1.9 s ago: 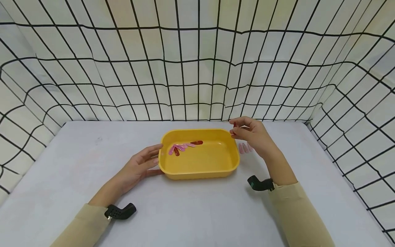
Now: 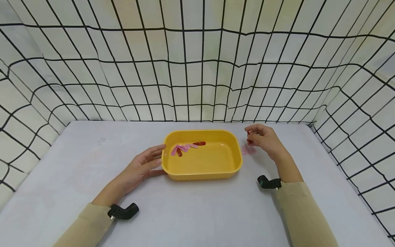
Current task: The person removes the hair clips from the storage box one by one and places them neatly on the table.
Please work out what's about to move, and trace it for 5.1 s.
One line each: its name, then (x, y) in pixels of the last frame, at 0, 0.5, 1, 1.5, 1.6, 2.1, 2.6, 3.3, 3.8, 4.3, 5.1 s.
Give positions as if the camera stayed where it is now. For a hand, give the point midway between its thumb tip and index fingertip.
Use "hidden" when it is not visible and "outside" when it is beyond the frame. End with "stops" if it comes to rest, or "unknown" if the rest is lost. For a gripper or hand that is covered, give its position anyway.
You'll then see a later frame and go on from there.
dark red hair clip: (249, 137) (252, 138) (254, 140) (258, 141) (258, 142) (260, 148) stops
light pink hair clip: (193, 146) (193, 146) (193, 146) (193, 146) (193, 146) (193, 146) (193, 146) (193, 146) (193, 146) (193, 146) (194, 157)
right hand: (239, 133) (243, 135) (244, 136) (248, 137) (248, 137) (248, 142) (249, 142) (241, 134) (211, 134) (182, 143) (186, 153)

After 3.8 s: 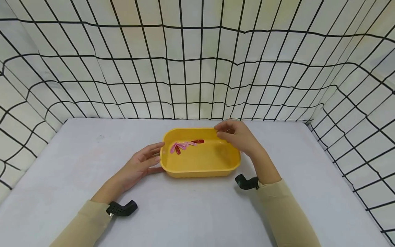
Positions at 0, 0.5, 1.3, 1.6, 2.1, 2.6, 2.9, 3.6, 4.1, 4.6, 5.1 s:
light pink hair clip: (191, 143) (191, 143) (193, 155) (193, 156) (193, 153) (209, 143) (229, 136) (247, 129) (252, 129) (257, 131) (259, 135)
right hand: (209, 132) (180, 141) (184, 151) (185, 153) (185, 154) (198, 142) (217, 135) (236, 125) (242, 125) (247, 128) (249, 132)

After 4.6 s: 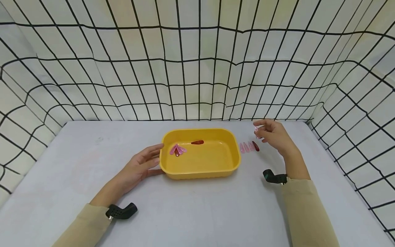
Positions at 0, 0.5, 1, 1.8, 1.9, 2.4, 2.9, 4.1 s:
light pink hair clip: (257, 131) (259, 135) (260, 139) (260, 143) stops
right hand: (246, 128) (249, 132) (250, 136) (251, 140) (252, 141) (251, 141) (252, 139) (190, 144)

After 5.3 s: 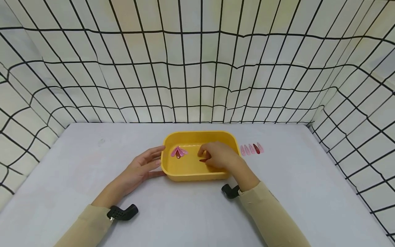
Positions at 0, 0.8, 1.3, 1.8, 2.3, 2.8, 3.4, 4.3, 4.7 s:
dark red hair clip: (204, 160) (207, 154) (209, 149) (209, 148) (230, 140) (237, 137) (246, 133) (255, 135) (258, 137)
right hand: (194, 159) (197, 153) (199, 151) (199, 148) (220, 141) (227, 137) (235, 133) (245, 133) (248, 135)

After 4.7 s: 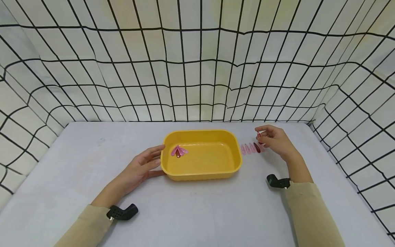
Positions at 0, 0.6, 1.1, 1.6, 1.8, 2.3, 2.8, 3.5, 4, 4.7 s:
dark red hair clip: (259, 136) (260, 139) (261, 142) (264, 142) (263, 144) stops
dark red hair clip: (178, 154) (178, 154) (178, 154) (178, 154) (178, 154) (178, 154) (178, 154) (178, 154) (177, 154) (192, 153)
right hand: (249, 134) (250, 138) (250, 139) (253, 140) (253, 141) (254, 142) (251, 134) (204, 139) (169, 156) (189, 162)

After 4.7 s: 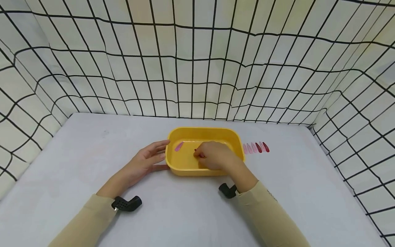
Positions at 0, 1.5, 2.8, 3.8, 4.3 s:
light pink hair clip: hidden hidden (209, 138) (251, 126) (256, 127)
bright pink hair clip: (179, 146) (200, 156) stops
right hand: (193, 159) (199, 154) (206, 138) (242, 126) (247, 126)

